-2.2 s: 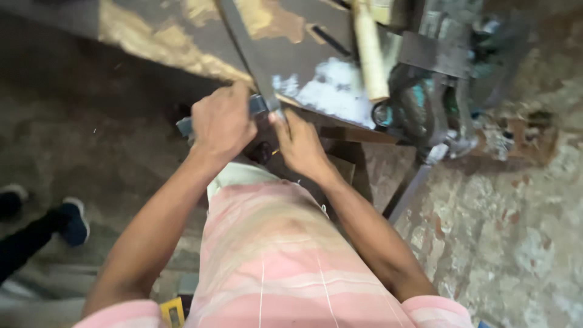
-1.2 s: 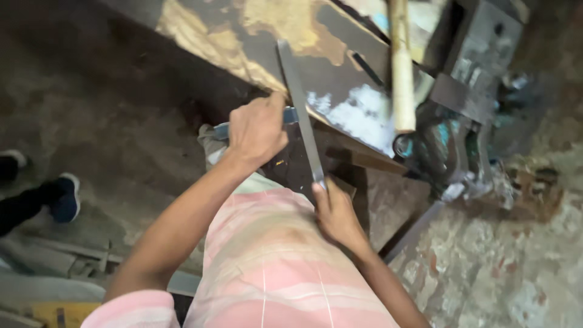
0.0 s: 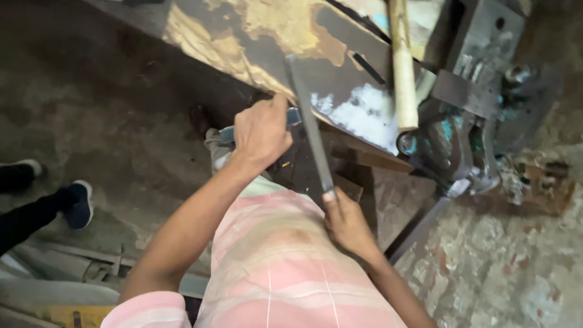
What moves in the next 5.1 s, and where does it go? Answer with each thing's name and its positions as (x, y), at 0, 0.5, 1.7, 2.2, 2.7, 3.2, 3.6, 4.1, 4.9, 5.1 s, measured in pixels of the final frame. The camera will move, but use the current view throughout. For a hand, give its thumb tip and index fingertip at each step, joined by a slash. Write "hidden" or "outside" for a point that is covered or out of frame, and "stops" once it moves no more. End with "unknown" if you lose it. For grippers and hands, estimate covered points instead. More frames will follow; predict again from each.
flat metal file with wooden handle: (312, 138) (295, 107) (308, 130) (296, 89) (292, 91) outside outside stops
bent dark steel strip loop: (260, 126) (257, 134) (268, 142) (262, 137) (260, 138) (164, 82) hidden hidden (301, 69) (293, 106)
long white-topped wooden insert: hidden hidden hidden hidden hidden hidden outside (279, 10) (301, 59) (296, 102)
left hand: (282, 125)/(278, 109) (278, 133)/(273, 117) (286, 140)/(284, 124) (291, 136)/(284, 123) (290, 138)/(282, 126) (172, 84)/(169, 46) (266, 33)/(297, 12) (297, 34)/(308, 24) (336, 47)/outside (320, 85)/outside
right hand: (327, 183)/(323, 194) (304, 160)/(309, 163) (314, 187)/(322, 188) (311, 156)/(318, 164) (309, 158)/(315, 166) (290, 44)/(292, 66) (366, 11)/outside (306, 49)/(326, 23) (367, 34)/(350, 5) (386, 31)/(332, 24)

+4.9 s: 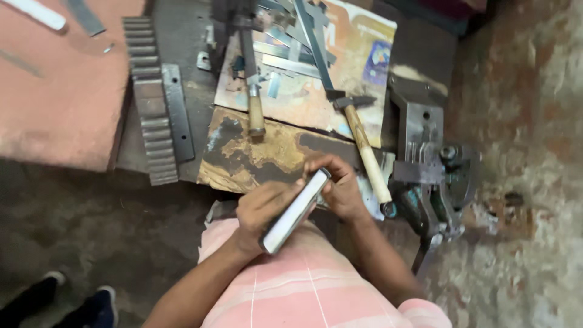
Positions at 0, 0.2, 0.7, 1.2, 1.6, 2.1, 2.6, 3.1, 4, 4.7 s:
bent dark steel strip loop: (296, 212) (301, 227) (245, 232) (50, 220) outside outside outside outside outside outside
long white-topped wooden insert: (296, 210) (299, 233) (209, 251) outside outside outside outside stops
left hand: (310, 206)/(303, 182) (308, 228)/(293, 205) (205, 253)/(179, 231) outside outside outside outside outside outside outside
right hand: (321, 187)/(310, 168) (329, 186)/(304, 181) (238, 188)/(212, 194) outside outside outside outside outside outside outside

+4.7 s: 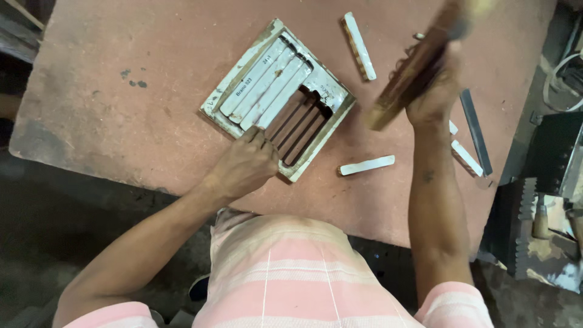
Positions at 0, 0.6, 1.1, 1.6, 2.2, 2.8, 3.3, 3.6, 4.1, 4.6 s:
bent dark steel strip loop: (290, 122) (281, 121) (305, 86) stops
long white-topped wooden insert: (366, 165) (366, 165) (366, 165) (376, 143) (406, 27) stops
short white-topped wooden insert: (452, 127) (452, 127) (452, 127) (452, 127) (452, 127) (452, 127) (452, 127) (452, 127) (442, 80) (477, 86)
short white-topped wooden insert: (466, 159) (466, 159) (466, 159) (466, 159) (466, 159) (466, 159) (466, 159) (466, 118) (435, 90) (464, 92)
worn wooden beating stick: (428, 59) (430, 48) (411, 84) (412, 141) stops
square white slotted die frame: (277, 100) (270, 98) (288, 85) (310, 74) (319, 54) stops
left hand: (265, 154)/(263, 153) (256, 162)/(255, 156) (211, 154)/(215, 138) (308, 159)/(318, 143) (310, 153)/(319, 136) (301, 150)/(303, 129) (298, 153)/(306, 135) (290, 147)/(300, 123) (309, 135)/(319, 115) (303, 133)/(313, 112)
right hand: (459, 52)/(425, 44) (398, 54)/(397, 33) (381, 107)/(388, 92) (377, 158)/(380, 140) (414, 112)/(443, 86) unknown

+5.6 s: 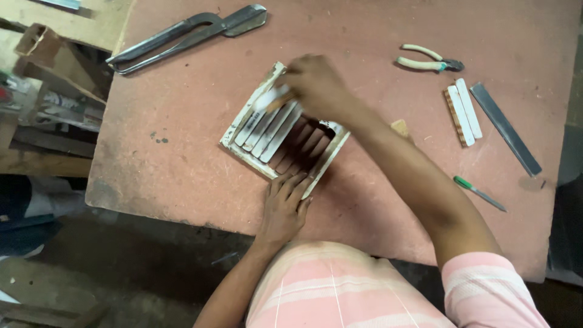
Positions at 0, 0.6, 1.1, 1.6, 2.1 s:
long white-topped wooden insert: (271, 96) (258, 92) stops
square white slotted die frame: (284, 130) (284, 130) (284, 130) (278, 103) (316, 41)
cream-handled cutting pliers: (431, 61) (431, 61) (441, 52) (500, 77) (493, 54)
straight dark steel strip: (506, 128) (506, 128) (506, 128) (506, 128) (475, 42)
left hand: (309, 200)/(309, 178) (310, 196)/(309, 175) (305, 190)/(290, 161) (287, 177)/(265, 143) (298, 110)/(291, 71)
right hand: (293, 94)/(282, 89) (362, 93)/(360, 74) (444, 63)/(445, 50) (494, 90)/(506, 80) (466, 58)/(494, 34)

